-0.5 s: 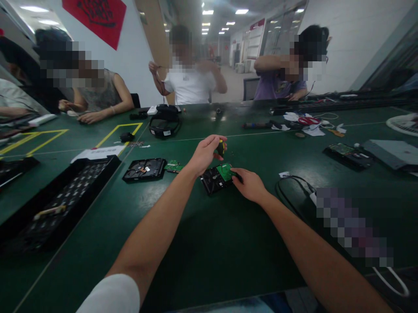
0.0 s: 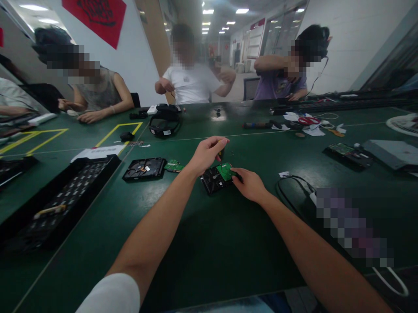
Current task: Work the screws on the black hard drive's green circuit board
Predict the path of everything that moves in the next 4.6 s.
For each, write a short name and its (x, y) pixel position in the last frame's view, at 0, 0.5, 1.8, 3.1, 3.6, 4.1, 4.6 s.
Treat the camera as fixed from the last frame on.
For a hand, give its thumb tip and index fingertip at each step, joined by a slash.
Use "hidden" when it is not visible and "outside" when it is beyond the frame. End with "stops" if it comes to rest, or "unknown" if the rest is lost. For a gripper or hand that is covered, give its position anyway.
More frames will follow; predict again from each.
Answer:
left hand: (228, 140)/(229, 143) (224, 139)/(228, 142) (229, 144)/(226, 141) (230, 147)/(228, 143) (229, 145)/(228, 141) (224, 138)/(229, 142) (228, 142)/(218, 146)

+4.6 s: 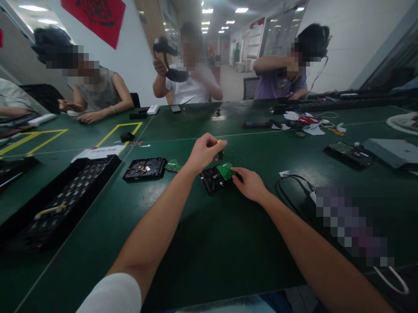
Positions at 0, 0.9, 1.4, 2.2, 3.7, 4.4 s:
left hand: (228, 141)/(218, 146) (228, 141)/(229, 142) (224, 140)/(230, 139) (224, 139)/(230, 141) (232, 143)/(220, 144) (225, 138)/(227, 143)

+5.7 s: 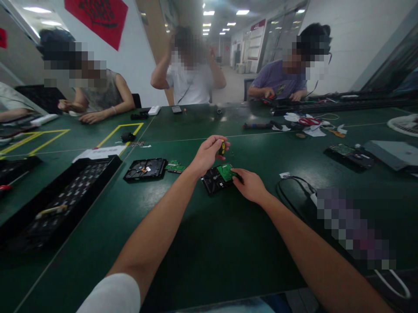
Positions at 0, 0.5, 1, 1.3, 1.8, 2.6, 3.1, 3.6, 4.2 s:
left hand: (224, 139)/(227, 140) (231, 142)/(230, 142) (232, 146)/(230, 145) (230, 144)/(227, 140) (226, 140)/(229, 139) (228, 141)/(230, 140) (231, 145)/(230, 141) (230, 146)/(231, 141) (224, 140)/(228, 139)

